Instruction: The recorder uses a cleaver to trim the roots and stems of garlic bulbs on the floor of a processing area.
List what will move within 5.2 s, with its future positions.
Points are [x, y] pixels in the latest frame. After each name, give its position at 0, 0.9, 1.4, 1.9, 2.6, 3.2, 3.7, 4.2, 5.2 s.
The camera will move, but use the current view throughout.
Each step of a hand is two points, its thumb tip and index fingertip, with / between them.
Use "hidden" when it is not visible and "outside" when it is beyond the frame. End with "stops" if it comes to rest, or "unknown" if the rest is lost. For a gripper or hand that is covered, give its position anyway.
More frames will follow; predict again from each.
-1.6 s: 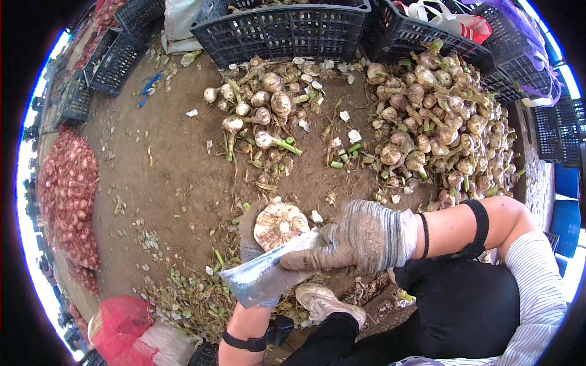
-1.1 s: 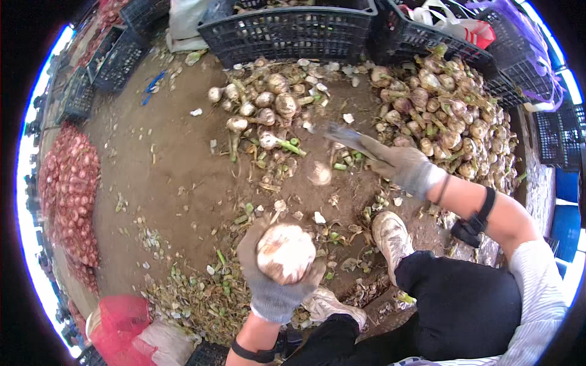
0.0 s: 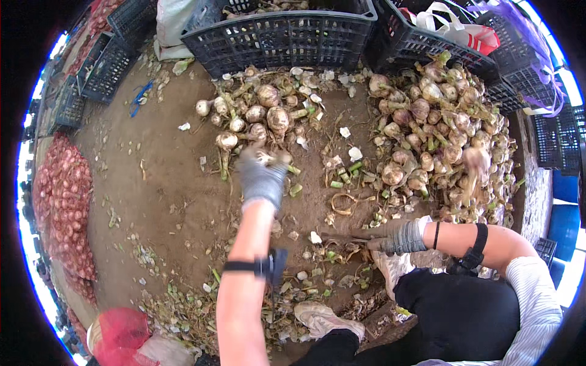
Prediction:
steel cleaver: [344, 241] [270, 301] [287, 286] [305, 250] [341, 219] [285, 244] [273, 287] [306, 240] [355, 188]
white garlic bulb with green stem: [264, 157] [274, 273] [279, 274] [285, 304] hidden hidden hidden hidden hidden
cream garlic bulb with stem: [226, 141] [226, 141] [226, 141] [226, 141] [227, 139] [270, 215] [279, 257] [299, 288] hidden
left hand: [293, 158]/[266, 148] [291, 286]/[299, 245] [311, 283]/[273, 255] [313, 297]/[294, 286] [261, 151]/[236, 126] [267, 212]/[256, 194] [328, 286]/[270, 234] [326, 290]/[307, 281] [220, 82]/[195, 91]
right hand: [366, 247]/[352, 231] [330, 291]/[287, 291] [343, 268]/[305, 260] [354, 269]/[323, 239] [360, 234]/[350, 217] [337, 249]/[306, 233] [334, 275]/[295, 278] [352, 257]/[324, 225] [371, 205]/[363, 183]

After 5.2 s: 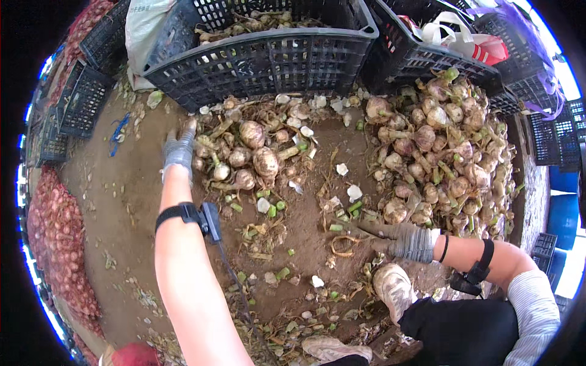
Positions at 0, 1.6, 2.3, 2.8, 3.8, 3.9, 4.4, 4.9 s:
steel cleaver: [355, 231] [340, 231] [330, 218] [333, 209] [320, 146] [320, 144] [317, 142] [326, 133]
large brownish garlic bulb with dry stem: [266, 162] [290, 217] [328, 241] stops
left hand: [196, 119]/[172, 128] [243, 270]/[232, 256] [221, 207]/[205, 197] [180, 98]/[169, 91] [326, 22]/[318, 21] [324, 40]/[316, 40] [312, 40]/[307, 38] [249, 20]/[249, 27]
right hand: [374, 249]/[364, 223] [349, 240]/[339, 216] [353, 240]/[343, 216] [351, 229]/[343, 205] [338, 181]/[333, 161] [340, 176]/[333, 150] [339, 175]/[332, 148] [339, 167]/[337, 140]

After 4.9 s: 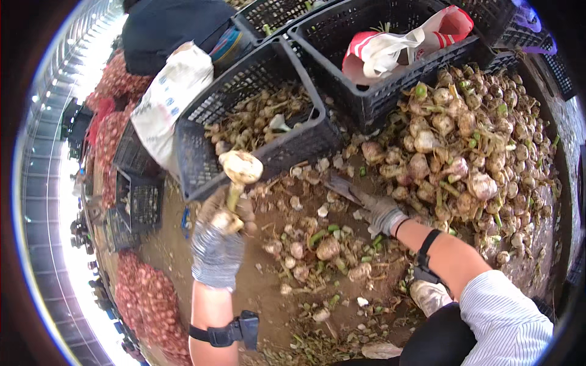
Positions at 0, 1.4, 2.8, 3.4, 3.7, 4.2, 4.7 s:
steel cleaver: [339, 186] outside [350, 278] [402, 273] [392, 250] [366, 263] [326, 349]
white garlic bulb with yellowish stem: [241, 167] outside [340, 326] [301, 346] hidden hidden hidden
large brownish garlic bulb with dry stem: [360, 272] [360, 272] [360, 272] [360, 272] [361, 268] [343, 296] [334, 315]
left hand: [222, 212]/[228, 186] outside [358, 323]/[340, 314] [313, 341]/[304, 332] [366, 286]/[359, 259] [357, 318]/[333, 285] [359, 338]/[332, 312]
right hand: [358, 209]/[350, 188] outside [385, 283]/[360, 270] [418, 289]/[404, 273] [408, 262]/[405, 253] [392, 276]/[377, 253] [369, 333]/[332, 347]

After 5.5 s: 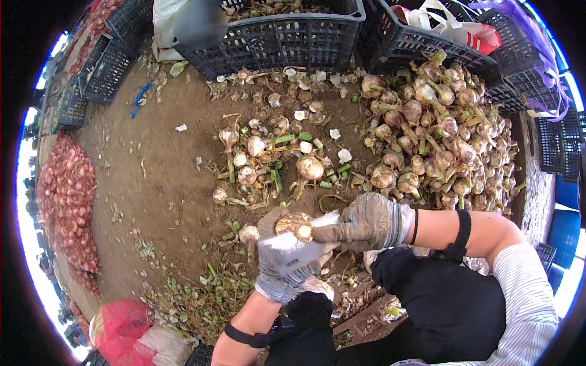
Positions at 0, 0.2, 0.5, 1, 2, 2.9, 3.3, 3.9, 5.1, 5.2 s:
steel cleaver: [295, 248] [337, 149] [297, 223] [289, 235] [271, 264] [296, 226] [345, 167] [318, 197] [318, 200] [300, 217]
large brownish garlic bulb with dry stem: [295, 227] [286, 234] [297, 262] [362, 221] hidden hidden hidden hidden hidden hidden
large tan garlic bulb: [309, 167] [309, 167] [309, 167] [309, 167] [287, 220] [301, 258] [353, 200] hidden hidden hidden
small garlic bulb with stem: [220, 195] [220, 195] [220, 195] [220, 195] [220, 195] [220, 195] [220, 195] [232, 191] [285, 254] [293, 259]
left hand: [334, 258]/[284, 215] [325, 265]/[274, 214] [321, 267]/[298, 266] [325, 237]/[318, 193] [264, 207]/[282, 193] [322, 274]/[306, 262] [340, 231]/[334, 200] [246, 194]/[228, 181] [315, 259]/[303, 241] [314, 261]/[305, 247]
right hand: [336, 225]/[309, 208] [362, 185]/[346, 155] [351, 238]/[321, 213] [363, 222]/[344, 207] [338, 253]/[288, 249] [355, 241]/[321, 215] [364, 232]/[342, 211] [349, 214]/[327, 189] [359, 220]/[335, 194] [353, 236]/[322, 207]

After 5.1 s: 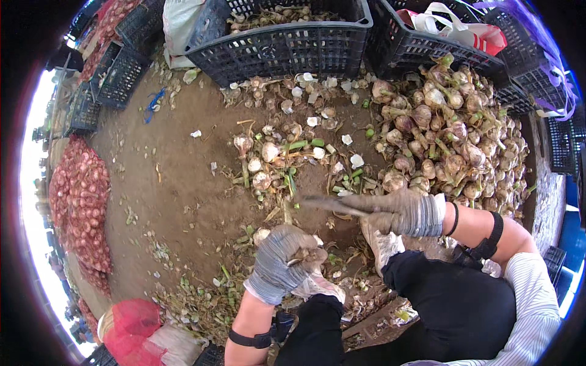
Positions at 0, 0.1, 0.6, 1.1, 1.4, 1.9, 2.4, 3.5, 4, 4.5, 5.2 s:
steel cleaver: [330, 205] [313, 221] [358, 207] [340, 209] [330, 210] [289, 266] [285, 277] [306, 230] [356, 207] [327, 176] [265, 255]
small garlic bulb with stem: [298, 257] [305, 261] [443, 185] hidden hidden hidden hidden hidden hidden hidden hidden
dirty garlic bulb with brown stem: [261, 237] [261, 237] [261, 237] [265, 236] [274, 235] [289, 235] [296, 237] [311, 274] hidden hidden hidden
pinkish garlic bulb with long stem: [243, 143] [243, 143] [243, 143] [243, 143] [243, 143] [243, 143] [243, 143] [243, 143] [243, 143] [248, 150] [285, 213]
left hand: [327, 262]/[315, 244] [326, 264]/[317, 251] [323, 225]/[310, 185] [262, 239]/[248, 237] [285, 244]/[269, 221] [328, 264]/[290, 215] [334, 271]/[284, 212] [322, 277]/[307, 272] [303, 168]/[282, 141] [264, 154]/[240, 138] [322, 251]/[275, 190]
right hand: [370, 225]/[346, 199] [363, 240]/[334, 212] [375, 222]/[361, 212] [366, 221]/[355, 205] [365, 225]/[344, 205] [347, 265]/[310, 252] [345, 266]/[300, 267] [360, 239]/[333, 224] [369, 224]/[359, 211] [351, 198]/[336, 171] [332, 247]/[284, 240]

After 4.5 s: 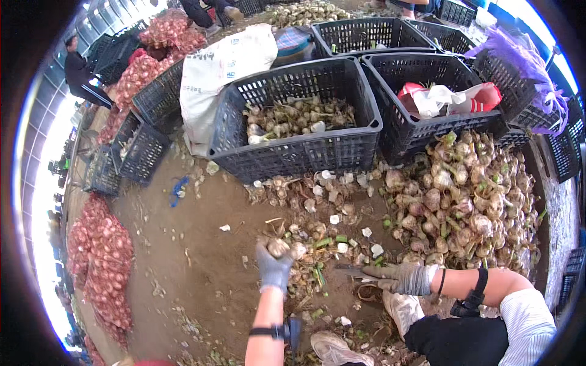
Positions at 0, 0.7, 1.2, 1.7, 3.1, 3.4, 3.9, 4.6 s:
steel cleaver: [352, 272] [307, 346] [356, 271] [393, 283] [314, 336] [315, 339] [358, 275] hidden
pinkish garlic bulb with long stem: [277, 247] [320, 312] [324, 324] [294, 343] hidden hidden hidden hidden
mottled garlic bulb: [292, 276] [292, 276] [292, 276] [292, 276] [323, 308] [324, 311] [332, 322] [443, 271]
left hand: [292, 250]/[268, 236] [352, 336]/[310, 294] [352, 331]/[322, 308] [318, 334]/[305, 335] [346, 325]/[320, 294] [352, 331]/[323, 297] [349, 333]/[333, 312] [336, 293]/[329, 272]
right hand: [374, 288]/[359, 267] [360, 334]/[323, 336] [386, 288]/[371, 265] [396, 300]/[382, 286] [360, 330]/[327, 328] [361, 333]/[331, 330] [383, 285]/[368, 267] [385, 304]/[377, 297]

